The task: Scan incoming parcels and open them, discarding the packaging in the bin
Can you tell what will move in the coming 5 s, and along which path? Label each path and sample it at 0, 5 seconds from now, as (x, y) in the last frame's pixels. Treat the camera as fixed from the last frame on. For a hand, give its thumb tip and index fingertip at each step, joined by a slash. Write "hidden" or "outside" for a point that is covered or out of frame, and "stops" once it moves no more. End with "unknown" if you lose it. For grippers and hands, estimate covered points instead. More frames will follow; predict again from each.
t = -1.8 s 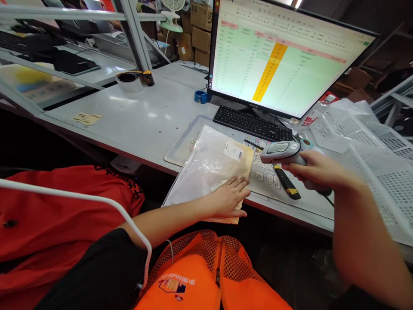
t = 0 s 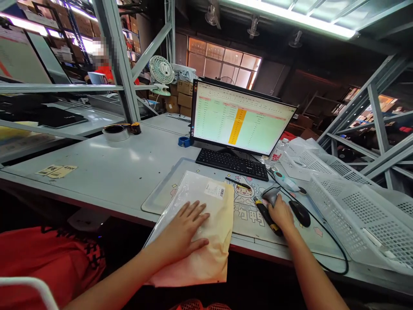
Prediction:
gray barcode scanner: (272, 196) (277, 204)
left hand: (208, 242)/(211, 217) (119, 226)/(111, 210)
right hand: (269, 202)/(280, 194) (293, 232)/(292, 229)

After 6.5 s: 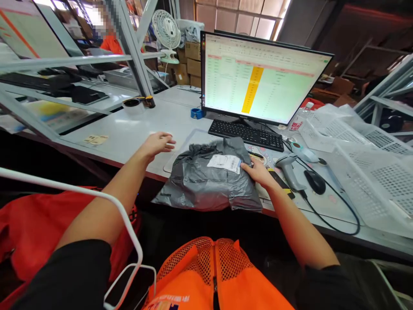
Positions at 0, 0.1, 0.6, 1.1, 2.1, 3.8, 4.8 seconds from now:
gray barcode scanner: (289, 171) (289, 171) (288, 165) (286, 165) (283, 166) hidden (275, 169)
gray plastic mailer bag: (210, 177) (211, 177) (208, 176) (209, 176) (206, 179) (201, 135) (207, 172)
black and yellow utility knife: (282, 183) (282, 183) (282, 183) (282, 183) (282, 183) hidden (270, 175)
left hand: (179, 136)/(176, 139) (200, 148)/(199, 142) (233, 206)/(238, 191) (234, 206)/(239, 191) (219, 212)/(228, 179) (151, 133)/(154, 140) (200, 159)/(199, 149)
right hand: (241, 163)/(243, 158) (242, 165)/(248, 152) (278, 170)/(286, 162) unknown

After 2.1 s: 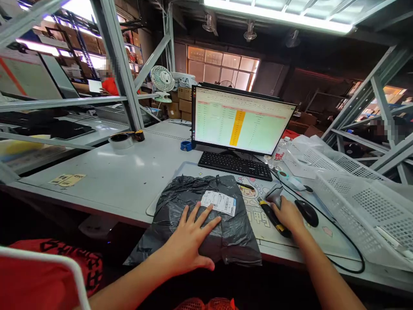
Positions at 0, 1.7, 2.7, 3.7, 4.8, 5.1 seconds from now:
gray barcode scanner: (275, 196) hidden (274, 211) stops
gray plastic mailer bag: (197, 220) (192, 174) (197, 214) (179, 223) (181, 223) (185, 225)
black and yellow utility knife: (274, 218) hidden (264, 209) (268, 215) stops
left hand: (212, 265)/(220, 219) (138, 177)/(140, 183) (190, 199)/(189, 187) (209, 224)/(204, 226) (193, 256)/(185, 253) (185, 257)/(180, 258)

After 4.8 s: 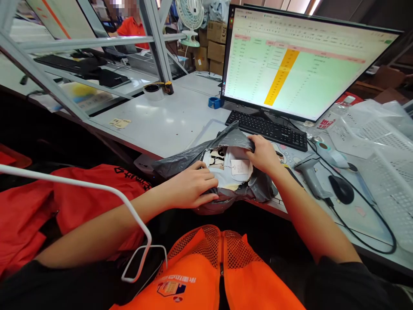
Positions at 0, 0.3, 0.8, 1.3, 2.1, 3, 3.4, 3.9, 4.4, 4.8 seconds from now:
gray plastic mailer bag: (210, 168) (213, 170) (213, 174) (218, 180) (184, 174) (169, 138) (161, 140) stops
yellow garment in frosted bag: (228, 167) (228, 167) (230, 169) (216, 162) (215, 168) (230, 172) (237, 173) (238, 176) (245, 175) (245, 173)
left hand: (219, 195)/(211, 191) (212, 193)/(207, 194) (211, 189)/(209, 191) (209, 184)/(204, 187) (210, 184)/(218, 174) (176, 127)/(165, 129) (222, 163)/(222, 149) (221, 170)/(213, 155) (233, 194)/(226, 204) (218, 146)/(216, 154)
right hand: (246, 150)/(245, 139) (255, 147)/(249, 137) (253, 148)/(247, 150) (220, 170)/(226, 161) (217, 190)/(227, 152) unknown

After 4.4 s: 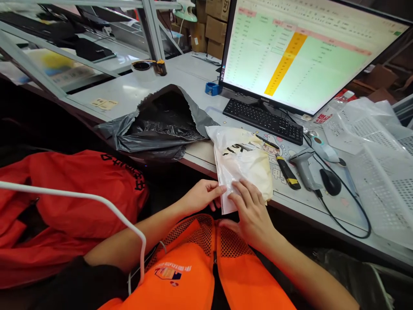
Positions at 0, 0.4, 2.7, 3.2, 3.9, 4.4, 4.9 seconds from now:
yellow garment in frosted bag: (243, 165) (244, 163) (358, 131) (300, 145) (243, 159) (239, 159) (229, 151)
flatter yellow garment in frosted bag: hidden hidden (233, 159) (218, 157) (213, 124) stops
left hand: (229, 184)/(221, 194) (215, 134)/(213, 143) unknown
right hand: (224, 209)/(227, 197) (259, 207)/(251, 211) outside unknown

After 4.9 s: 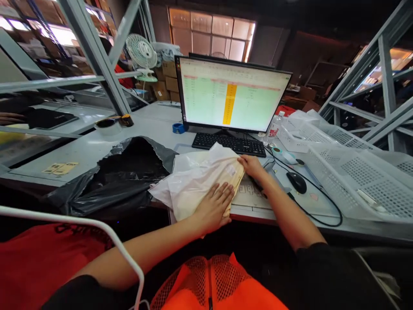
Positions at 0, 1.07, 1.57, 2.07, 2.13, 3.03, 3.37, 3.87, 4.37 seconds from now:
gray barcode scanner: hidden (260, 171) (272, 173) (273, 180) (273, 180) (259, 167) (236, 164) (265, 170) (274, 175)
yellow garment in frosted bag: (205, 183) (207, 183) (209, 191) (135, 171) (121, 167) (144, 177) (144, 177) (150, 176) hidden
flatter yellow garment in frosted bag: (181, 164) (181, 164) (181, 164) (199, 193) (199, 194) (201, 195) (199, 197) (197, 198) (194, 200)
left hand: (233, 223)/(234, 195) (236, 225)/(241, 198) (201, 176)/(196, 174) unknown
right hand: (240, 159)/(240, 164) (269, 189)/(276, 194) (272, 180)/(278, 174) (216, 200)/(217, 180) (206, 206)/(209, 183) (259, 175)/(260, 175) (241, 172)/(240, 172) (264, 176)/(268, 170) (206, 197)/(206, 181)

